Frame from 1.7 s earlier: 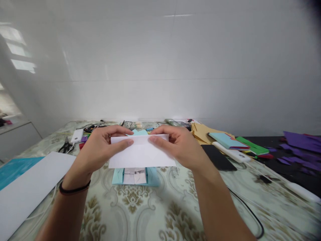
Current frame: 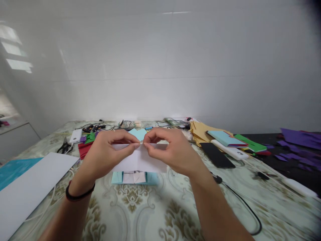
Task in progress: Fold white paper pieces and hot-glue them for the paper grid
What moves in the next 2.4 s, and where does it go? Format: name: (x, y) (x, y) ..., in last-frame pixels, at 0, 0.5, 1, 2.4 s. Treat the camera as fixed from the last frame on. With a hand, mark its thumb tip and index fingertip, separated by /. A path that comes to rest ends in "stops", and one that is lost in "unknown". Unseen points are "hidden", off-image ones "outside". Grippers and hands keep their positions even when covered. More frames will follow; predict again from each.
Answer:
folded white paper piece: (140, 158) (149, 155) (143, 161) (141, 156)
left hand: (139, 143)/(140, 146) (122, 141)/(120, 144) (140, 148)/(142, 151) (129, 144)/(132, 147)
right hand: (146, 145)/(145, 149) (160, 140)/(159, 142) (148, 146)/(146, 149) (149, 139)/(148, 143)

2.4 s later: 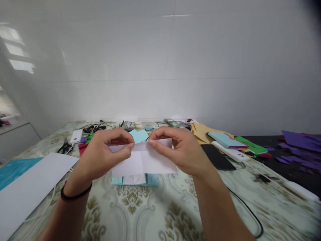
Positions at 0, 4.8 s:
folded white paper piece: (142, 158) (130, 145)
left hand: (130, 146)/(133, 149) (118, 139)/(120, 141)

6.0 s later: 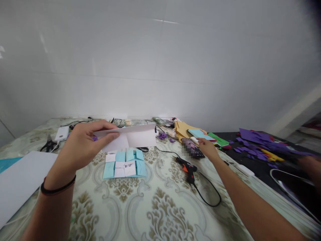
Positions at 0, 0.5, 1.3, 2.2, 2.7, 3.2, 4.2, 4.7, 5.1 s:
right hand: (195, 141)/(196, 139) (199, 140)/(201, 139) (193, 145)/(193, 142) (195, 145)/(195, 143) (195, 147)/(195, 145) (195, 146)/(195, 143) (195, 146)/(195, 144) (198, 155)/(194, 144) unknown

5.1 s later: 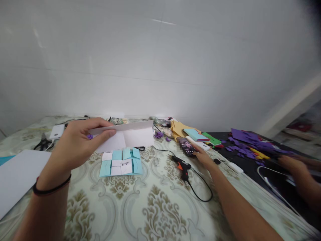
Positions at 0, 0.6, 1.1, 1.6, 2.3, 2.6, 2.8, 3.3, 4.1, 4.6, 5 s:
folded white paper piece: (123, 135) (123, 134) (122, 133) (131, 137) (142, 147) (142, 147) (143, 148) (144, 138) (139, 149) (138, 147) (138, 146)
left hand: (114, 130)/(112, 133) (113, 130)/(112, 133) (113, 129)/(111, 132) (123, 130)/(123, 127) (132, 140)/(137, 133) (134, 141)/(141, 139) (135, 142)/(141, 142) (141, 142)/(143, 138) (145, 144)/(144, 149) (144, 141)/(145, 145) (142, 142)/(148, 142)

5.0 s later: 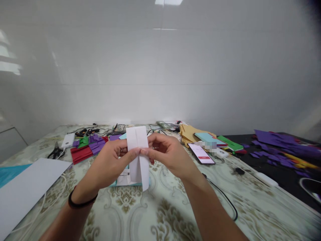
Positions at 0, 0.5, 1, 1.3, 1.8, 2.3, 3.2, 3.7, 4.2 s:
folded white paper piece: (138, 157) (139, 161) (142, 163) (141, 166) (142, 168) (135, 158) (132, 151) (131, 147) (124, 139)
left hand: (143, 152)/(149, 151) (141, 150)/(145, 159) (145, 152)/(149, 158) (145, 150)/(150, 148) (146, 152)/(152, 155) (137, 142)/(139, 146) (137, 143)/(139, 148) (137, 144)/(138, 148) (131, 138)/(131, 143)
right hand: (137, 154)/(144, 150) (143, 143)/(148, 149) (145, 141)/(152, 151) (143, 143)/(149, 152) (146, 140)/(150, 149) (135, 152)/(147, 157) (136, 150)/(147, 160) (137, 149)/(148, 159) (136, 151)/(146, 163)

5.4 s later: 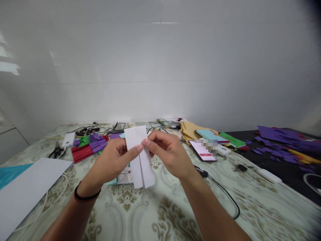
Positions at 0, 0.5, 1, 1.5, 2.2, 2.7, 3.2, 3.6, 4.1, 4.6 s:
folded white paper piece: (139, 157) (139, 162) (139, 165) (137, 159) (137, 155) (140, 155) (138, 156) (137, 154) (140, 156) (119, 143)
left hand: (143, 147)/(144, 157) (139, 141)/(137, 150) (138, 141)/(138, 146) (134, 138)/(133, 142) (133, 139)/(133, 141) (135, 143)/(135, 145) (133, 147)/(133, 147) (134, 146)/(133, 147) (137, 145)/(136, 149) (112, 134)/(112, 137)
right hand: (142, 140)/(148, 150) (142, 141)/(145, 149) (139, 143)/(142, 147) (138, 143)/(139, 149) (137, 144)/(139, 148) (137, 144)/(139, 150) (137, 148)/(138, 155) (138, 148)/(139, 153) (140, 146)/(139, 150) (153, 135)/(154, 138)

